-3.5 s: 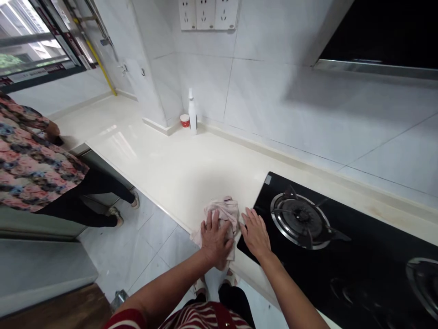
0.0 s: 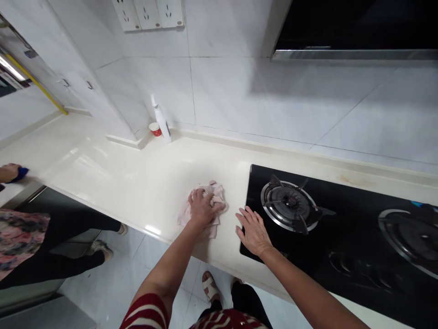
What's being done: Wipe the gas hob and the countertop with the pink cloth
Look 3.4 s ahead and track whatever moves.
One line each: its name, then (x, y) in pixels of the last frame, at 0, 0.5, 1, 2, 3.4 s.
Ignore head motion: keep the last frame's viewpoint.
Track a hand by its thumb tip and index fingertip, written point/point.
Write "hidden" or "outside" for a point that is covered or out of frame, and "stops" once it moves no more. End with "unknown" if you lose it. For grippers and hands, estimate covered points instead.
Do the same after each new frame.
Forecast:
pink cloth: (205, 205) (204, 237) (196, 219) (216, 218) (200, 237)
left hand: (221, 205)/(213, 196) (207, 241)/(206, 232) (207, 224)/(205, 214) (211, 230)/(211, 224) (204, 248)/(204, 234)

